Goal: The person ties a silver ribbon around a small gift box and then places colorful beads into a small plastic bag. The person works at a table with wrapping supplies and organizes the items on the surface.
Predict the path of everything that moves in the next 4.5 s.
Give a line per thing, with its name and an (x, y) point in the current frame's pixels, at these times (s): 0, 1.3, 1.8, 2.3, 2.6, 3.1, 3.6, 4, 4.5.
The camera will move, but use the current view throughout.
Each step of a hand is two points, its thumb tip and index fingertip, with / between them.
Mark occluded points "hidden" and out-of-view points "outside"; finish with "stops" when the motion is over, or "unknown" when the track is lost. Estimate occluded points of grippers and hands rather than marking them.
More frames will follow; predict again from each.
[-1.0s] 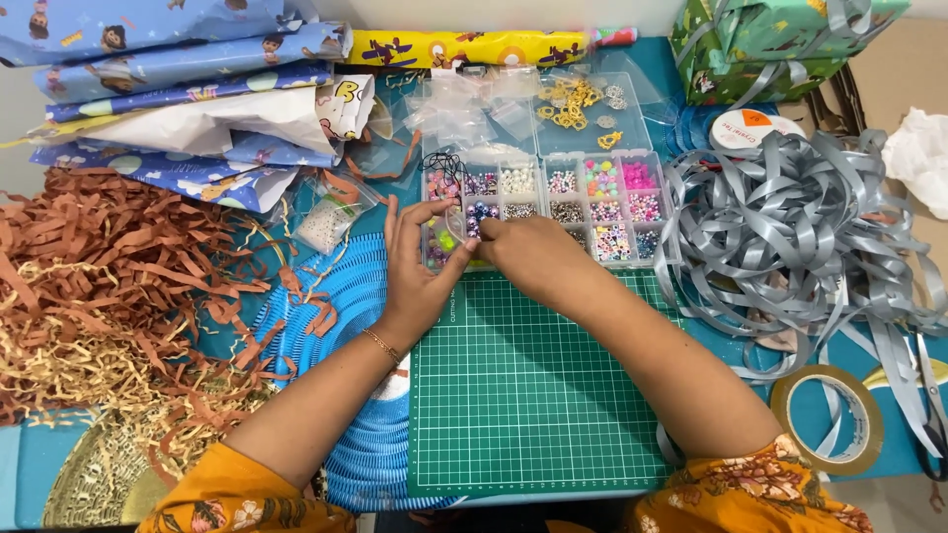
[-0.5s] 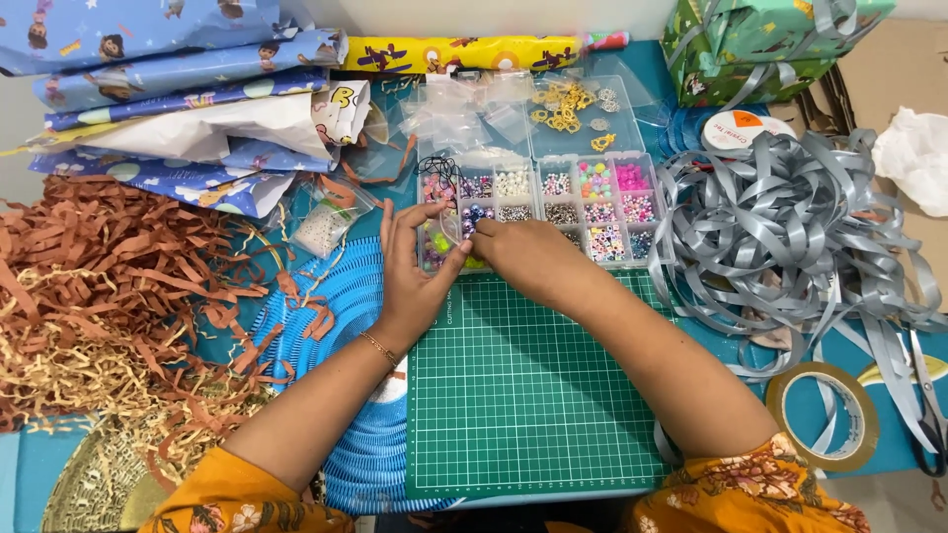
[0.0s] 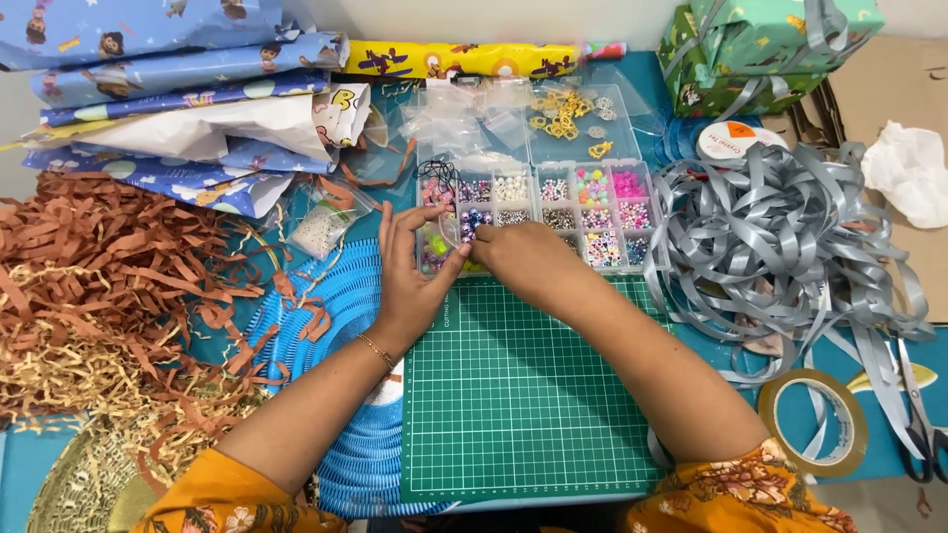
small clear plastic bag with beads: (441, 235) (423, 217) (434, 233) (439, 235) stops
left hand: (468, 247)/(441, 214) (431, 224)/(417, 197) (450, 243)/(427, 210) (461, 244)/(431, 210) (466, 244)/(439, 212) (473, 249)/(445, 215) (469, 246)/(438, 210) stops
right hand: (495, 264)/(477, 257) (502, 252)/(494, 252) (492, 261)/(478, 253) (487, 262)/(482, 256) (477, 233)/(477, 222) (483, 213)/(471, 200) (491, 262)/(493, 259) (487, 260)/(485, 249) (488, 264)/(490, 256)

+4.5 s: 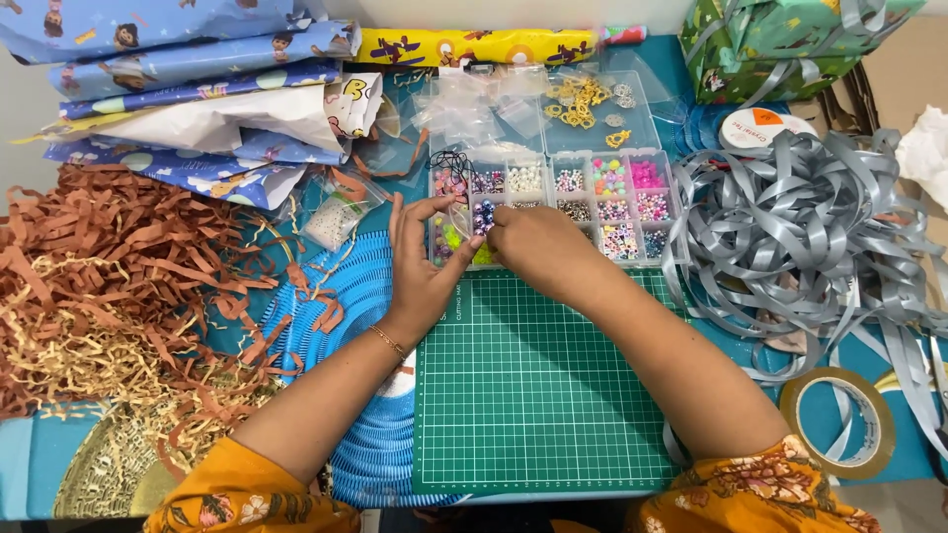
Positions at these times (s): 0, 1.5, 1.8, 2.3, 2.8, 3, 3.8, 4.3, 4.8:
right hand: (501, 257)/(503, 249) (496, 246)/(511, 246) (499, 249)/(505, 242) (496, 249)/(494, 241) (500, 244)/(496, 242) (492, 238)/(488, 237) (489, 203)/(479, 191) (507, 250)/(507, 247) (509, 251)/(511, 246)

